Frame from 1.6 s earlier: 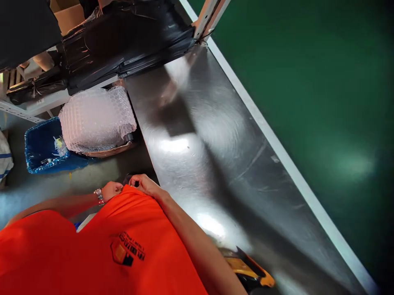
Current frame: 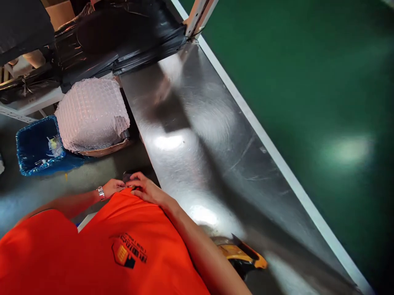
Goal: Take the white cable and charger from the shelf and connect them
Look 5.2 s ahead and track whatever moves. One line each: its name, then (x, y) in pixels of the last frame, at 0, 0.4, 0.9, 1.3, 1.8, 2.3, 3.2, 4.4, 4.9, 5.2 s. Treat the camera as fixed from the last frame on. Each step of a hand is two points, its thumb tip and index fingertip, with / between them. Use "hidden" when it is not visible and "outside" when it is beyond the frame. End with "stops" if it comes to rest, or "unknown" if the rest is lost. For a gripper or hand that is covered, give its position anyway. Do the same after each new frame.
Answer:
small yellow item: hidden hidden (115, 193) (119, 197) (114, 192) hidden hidden (127, 187) stops
left hand: (127, 191)/(125, 192) (102, 175)/(100, 177) (115, 197)/(112, 202) (118, 202)/(115, 206) (113, 192)/(116, 197) (122, 204)/(120, 206) (120, 199)/(119, 204) (128, 184)/(121, 185) unknown
right hand: (131, 193)/(125, 185) (140, 223)/(136, 226) (128, 214)/(131, 218) (128, 197)/(124, 198) (126, 200)/(121, 202) (123, 200)/(121, 196) (124, 197)/(124, 199) (133, 189)/(132, 191) (129, 182)/(129, 185) (130, 184)/(132, 184)

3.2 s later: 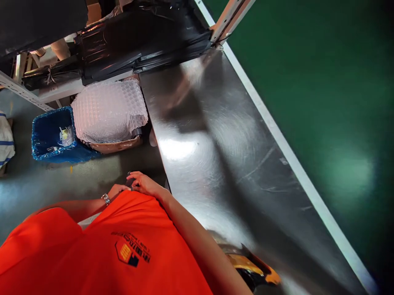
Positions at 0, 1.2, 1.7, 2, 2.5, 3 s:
left hand: (128, 191)/(127, 196) (138, 177)/(130, 178) unknown
right hand: (132, 189)/(132, 191) (144, 182)/(142, 184) (141, 174)/(140, 177) (141, 177)/(142, 177) (140, 179)/(134, 175) (137, 176)/(136, 178)

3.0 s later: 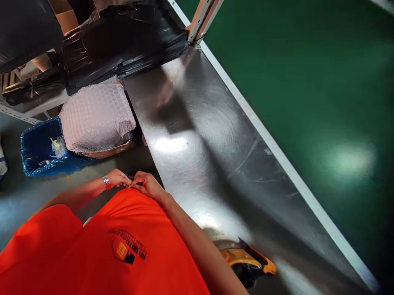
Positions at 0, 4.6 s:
left hand: (132, 183)/(129, 184) (138, 178)/(137, 176)
right hand: (131, 185)/(130, 187) (151, 183)/(150, 181)

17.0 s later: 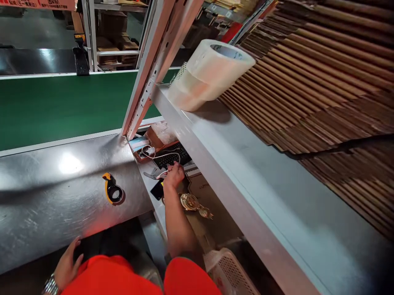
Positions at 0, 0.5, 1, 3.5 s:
white charging cable: (167, 156) (144, 190) (128, 185) (117, 203)
left hand: (82, 253)/(82, 238) (103, 233)/(101, 214) (110, 219)/(107, 219) (70, 233)/(71, 235)
right hand: (177, 162)/(172, 162) (144, 194)/(139, 195) (154, 175)/(158, 172) (141, 154)/(144, 156)

